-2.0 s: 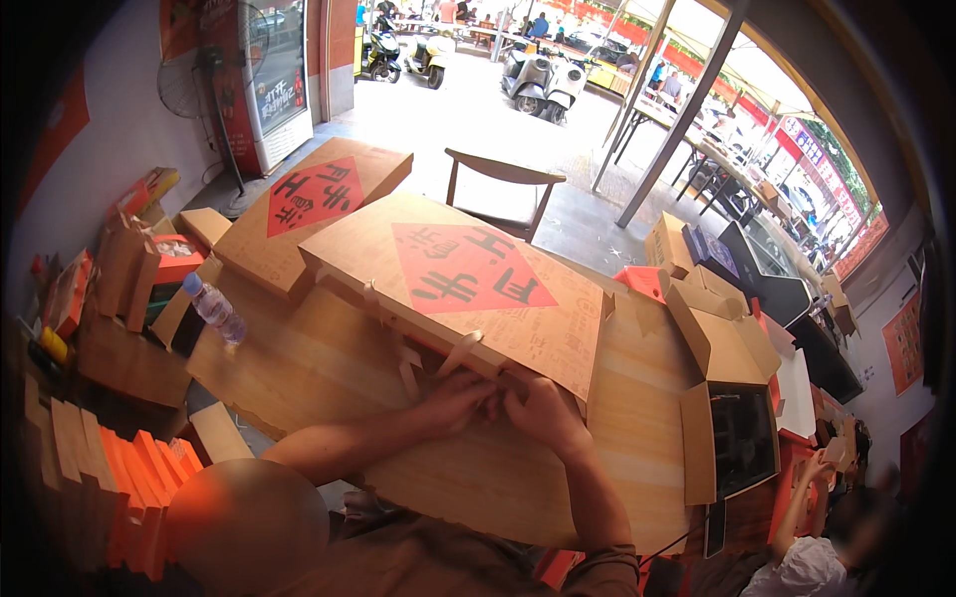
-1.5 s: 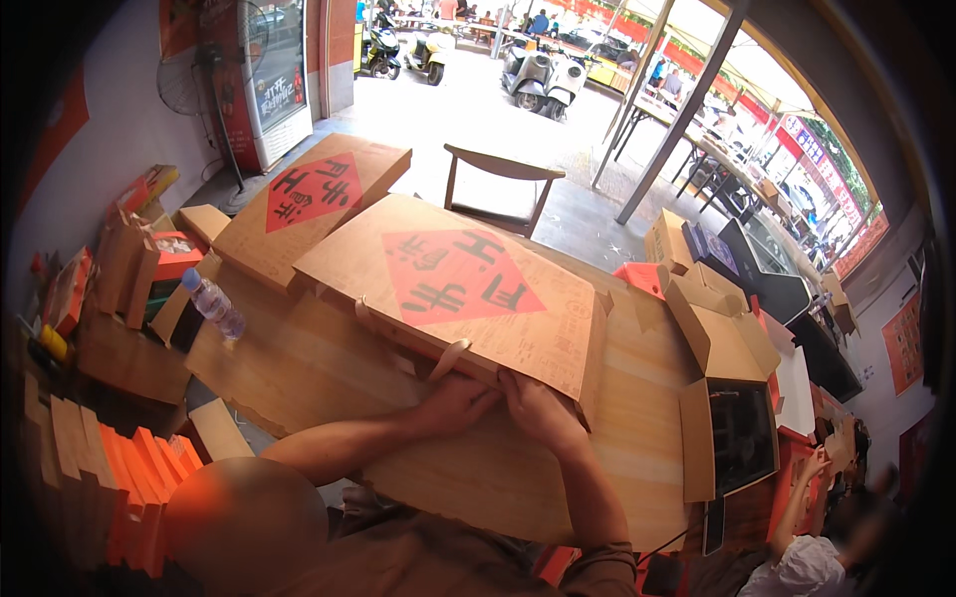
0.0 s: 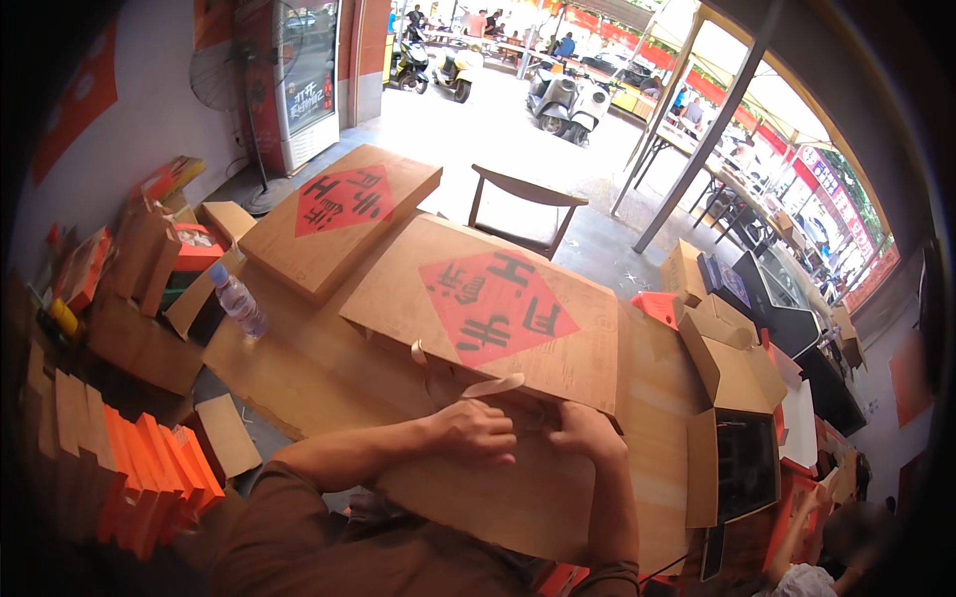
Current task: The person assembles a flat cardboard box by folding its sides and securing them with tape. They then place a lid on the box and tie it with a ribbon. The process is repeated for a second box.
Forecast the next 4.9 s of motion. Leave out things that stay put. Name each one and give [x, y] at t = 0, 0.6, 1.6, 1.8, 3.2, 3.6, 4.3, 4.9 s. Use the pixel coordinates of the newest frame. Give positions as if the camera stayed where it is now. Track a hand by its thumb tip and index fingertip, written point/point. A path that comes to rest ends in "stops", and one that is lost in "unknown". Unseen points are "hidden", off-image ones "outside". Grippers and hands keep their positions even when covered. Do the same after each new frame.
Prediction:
large cardboard gift box with red diamond label and ribbon handles: [490, 316] [501, 321] [569, 295] [568, 304] [591, 333] [577, 365] stops
left hand: [508, 461]/[509, 442] [389, 288]/[369, 257] [400, 288]/[386, 261] [406, 296]/[396, 273] [429, 288]/[443, 256] [383, 347]/[441, 292] [398, 298]/[446, 299] [392, 301]/[416, 314]
right hand: [548, 425]/[544, 403] [604, 375]/[625, 357] [664, 363]/[706, 353] [671, 372]/[718, 357] [767, 402]/[758, 368] [768, 423]/[763, 375] [770, 426]/[766, 377] [767, 408]/[770, 378]

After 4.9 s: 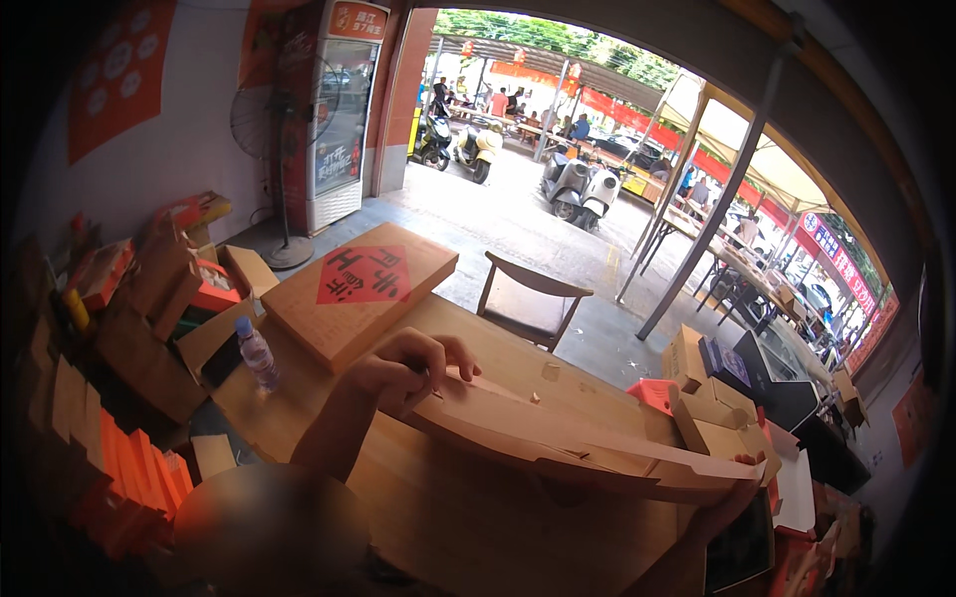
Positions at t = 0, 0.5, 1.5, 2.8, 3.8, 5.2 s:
large cardboard gift box with red diamond label and ribbon handles: [568, 448] [566, 455] [570, 464] [600, 472] [596, 470] [603, 485]
left hand: [411, 382]/[430, 396] [381, 401]/[417, 420] [434, 364]/[435, 365] [463, 368]/[447, 335] [436, 391]/[452, 348] [634, 439]/[643, 416]
right hand: [753, 481]/[757, 454] [763, 482]/[755, 468] [769, 487]/[753, 456] [740, 494]/[763, 455] [737, 509]/[751, 481] [743, 496]/[750, 486]

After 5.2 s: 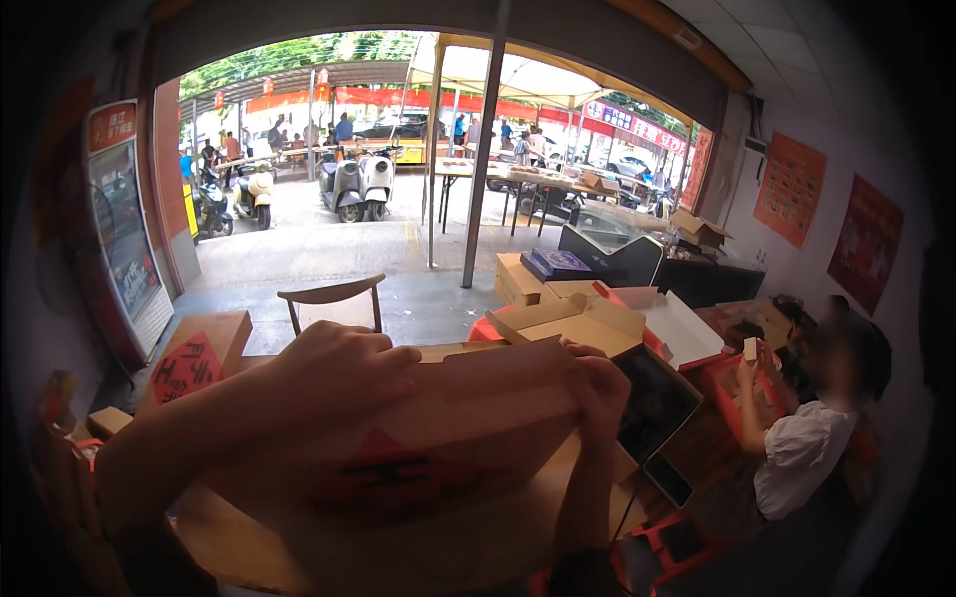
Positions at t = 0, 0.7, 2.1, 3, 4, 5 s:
large cardboard gift box with red diamond label and ribbon handles: [403, 440] [405, 441] [326, 467] [339, 457] [349, 454] [343, 450]
left hand: [396, 389]/[394, 365] [412, 378]/[406, 375] [172, 475]/[149, 427] [198, 447]/[168, 400] [205, 450]/[190, 401] [205, 448]/[216, 431]
right hand: [572, 375]/[572, 362] [552, 388]/[550, 357] [544, 390]/[535, 378] [541, 382]/[533, 350] [538, 386]/[515, 319] [550, 389]/[539, 355]

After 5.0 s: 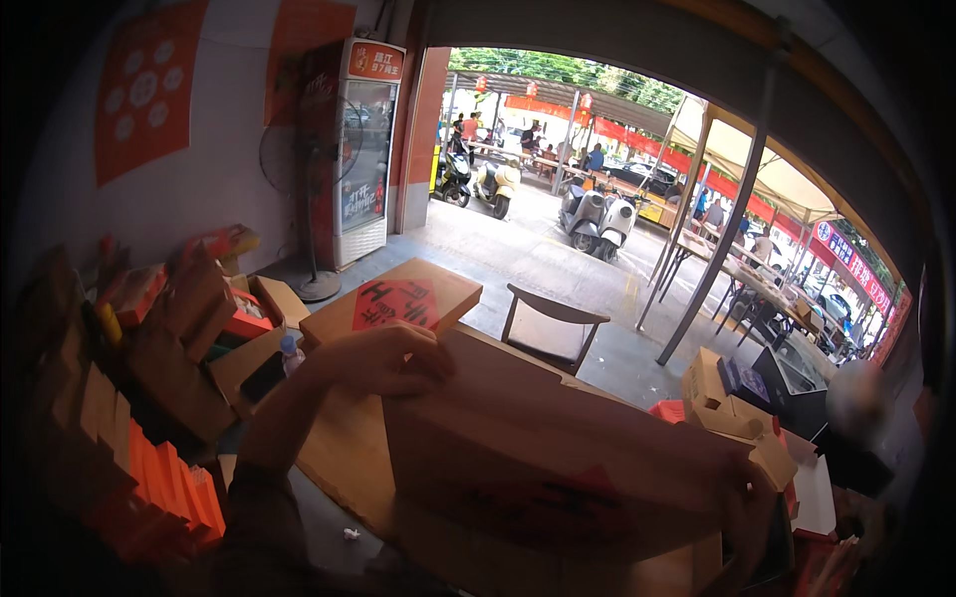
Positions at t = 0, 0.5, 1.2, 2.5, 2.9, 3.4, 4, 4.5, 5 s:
large cardboard gift box with red diamond label and ribbon handles: [560, 455] [588, 471] [585, 478] [562, 483] [559, 487] [566, 487] [569, 493] [554, 430] [556, 449]
left hand: [430, 385]/[450, 377] [416, 376]/[427, 330] [448, 376]/[467, 367] [507, 419]/[546, 401] [501, 425]/[538, 397] [435, 462]/[508, 394] [441, 468]/[510, 389] [431, 420]/[452, 367] [452, 402]/[468, 374]
right hand: [728, 490]/[735, 458] [740, 480]/[749, 455] [737, 473]/[726, 463] [679, 488]/[681, 455] [679, 501]/[683, 455] [652, 549]/[660, 477] [651, 554]/[689, 481] [654, 512]/[695, 454] [646, 517]/[684, 469]

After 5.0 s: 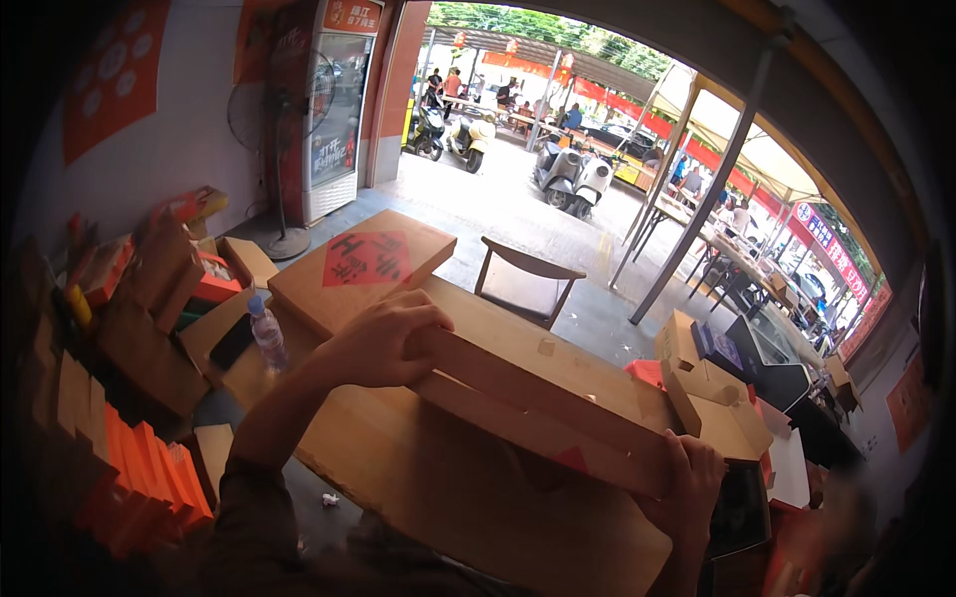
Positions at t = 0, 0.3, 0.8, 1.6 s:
large cardboard gift box with red diamond label and ribbon handles: [541, 410] [527, 419] [550, 420] [563, 421]
left hand: [430, 361]/[446, 330] [426, 367]/[455, 339] [431, 409]/[444, 338] [422, 398]/[424, 353]
right hand: [631, 481]/[671, 434] [630, 481]/[671, 435] [629, 483]/[677, 453] [619, 513]/[681, 471]

